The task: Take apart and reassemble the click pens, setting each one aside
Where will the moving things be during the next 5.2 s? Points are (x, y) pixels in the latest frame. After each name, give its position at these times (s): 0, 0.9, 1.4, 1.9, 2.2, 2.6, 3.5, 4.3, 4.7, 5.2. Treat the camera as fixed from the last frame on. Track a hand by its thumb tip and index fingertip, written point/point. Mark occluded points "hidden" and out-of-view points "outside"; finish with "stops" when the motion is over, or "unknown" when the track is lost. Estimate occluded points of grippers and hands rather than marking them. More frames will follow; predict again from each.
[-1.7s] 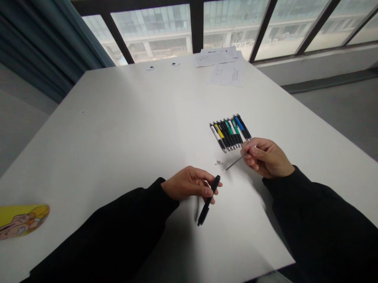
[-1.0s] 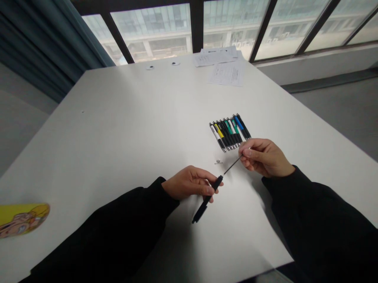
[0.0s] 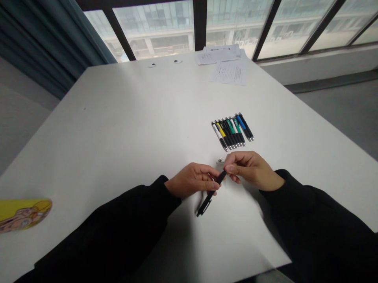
black click pen: (211, 194) (212, 189) (209, 192) (208, 192) (209, 192) (211, 190) (208, 193) (209, 193) (209, 194) (210, 160)
small pen spring: hidden (220, 165) (232, 159) (229, 165) (226, 169) hidden hidden hidden hidden hidden
left hand: (222, 190)/(223, 182) (219, 183)/(222, 178) (219, 186)/(221, 182) (219, 186)/(222, 182) (219, 185)/(222, 182) (220, 184)/(223, 181) (221, 187)/(222, 184) (222, 189)/(223, 187) (223, 192)/(222, 187) (208, 161)/(205, 156)
right hand: (226, 169)/(229, 172) (227, 166)/(227, 168) (232, 159)/(239, 168) (229, 163)/(235, 169) (227, 171)/(226, 171) (225, 166)/(216, 164) (222, 174)/(228, 177) (222, 174)/(234, 182) (221, 173)/(239, 182) (220, 174)/(216, 170)

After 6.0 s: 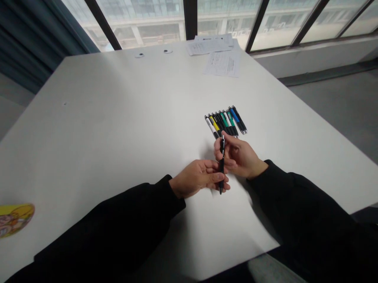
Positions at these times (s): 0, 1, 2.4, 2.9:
black click pen: (222, 164) (201, 148) (209, 131) (209, 131)
left hand: (228, 177)/(226, 174) (214, 152)/(207, 155) (204, 196)/(209, 171) (193, 212)/(209, 171)
right hand: (222, 134)/(216, 147) (209, 163)/(216, 167) (232, 170)/(237, 164) (240, 191)/(229, 160)

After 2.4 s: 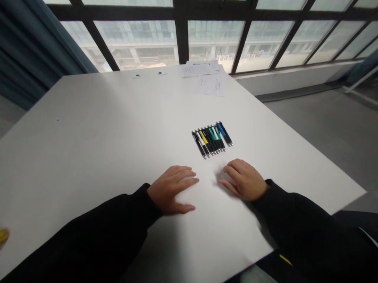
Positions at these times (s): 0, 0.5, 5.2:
bunch of colored click pens: (212, 139) (212, 139) (122, 195)
black click pen: (226, 134) (226, 134) (136, 180)
left hand: (194, 208)/(199, 183) (183, 225)/(198, 183) outside
right hand: (219, 181)/(224, 175) (228, 201)/(217, 171) (125, 202)/(140, 176)

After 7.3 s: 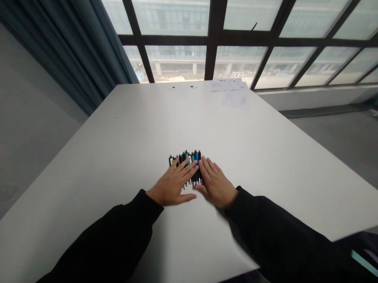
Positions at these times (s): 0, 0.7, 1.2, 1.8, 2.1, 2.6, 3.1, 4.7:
bunch of colored click pens: (187, 169) (186, 166) (187, 166) (186, 170) (187, 171) (185, 166) (181, 160) (179, 158)
black click pen: (200, 167) (200, 167) (201, 168) (200, 168) (202, 167) (199, 163) (195, 157) (195, 156)
left hand: (196, 197)/(200, 168) (196, 197)/(204, 172) (196, 201)/(202, 173) (196, 197)/(201, 171) (196, 190)/(198, 168) (194, 181)/(195, 164) (192, 176)/(191, 159) outside
right hand: (195, 187)/(199, 162) (195, 193)/(202, 170) (194, 196)/(204, 174) (198, 193)/(202, 175) (201, 185)/(201, 171) (200, 179)/(199, 166) (195, 173)/(194, 162) (231, 136)/(229, 140)

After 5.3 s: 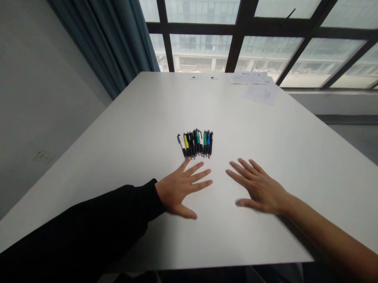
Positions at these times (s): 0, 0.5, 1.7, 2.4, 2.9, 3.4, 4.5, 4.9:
black click pen: (211, 144) (211, 144) (211, 144) (215, 142) (225, 134) (209, 158) (212, 164) (212, 161)
left hand: (196, 220)/(214, 182) (193, 224)/(213, 184) (215, 197)/(197, 192) (209, 200)/(197, 189) (219, 163)/(213, 168) (231, 148)/(223, 163) (235, 159)/(224, 168) (234, 155)/(224, 167)
right hand: (238, 204)/(228, 171) (238, 212)/(228, 175) (218, 177)/(221, 162) (221, 149)/(221, 150) (239, 139)/(237, 144) (232, 156)/(230, 160) (236, 152)/(237, 169) (235, 151)/(236, 169)

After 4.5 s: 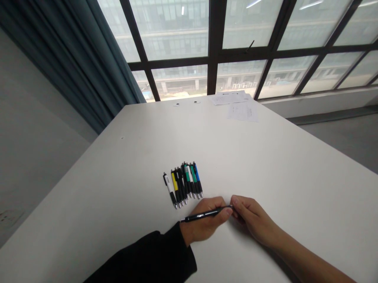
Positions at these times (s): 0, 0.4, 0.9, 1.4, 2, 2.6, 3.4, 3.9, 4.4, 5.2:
black click pen: (207, 214) (207, 209) (217, 188) (216, 186) (210, 196) (200, 209) (203, 210) (201, 207) (201, 204) (196, 200)
silver pen tip cone: hidden hidden hidden hidden (234, 194) (225, 205) (229, 204) (229, 204) (227, 204) (234, 195)
left hand: (232, 209)/(221, 220) (229, 204)/(222, 219) (198, 177)/(202, 197) (198, 180)/(202, 192) (217, 198)/(216, 204) (222, 202)/(221, 222) (222, 202)/(222, 223) (219, 197)/(222, 214) (223, 198)/(227, 210) (218, 192)/(225, 197)
right hand: (231, 197)/(238, 218) (231, 196)/(236, 218) (235, 188)/(238, 204) (236, 187)/(237, 195) (231, 197)/(232, 195) (226, 205)/(231, 217) (227, 209)/(227, 201) (228, 207)/(228, 206) (226, 204)/(229, 215) (234, 198)/(235, 197)

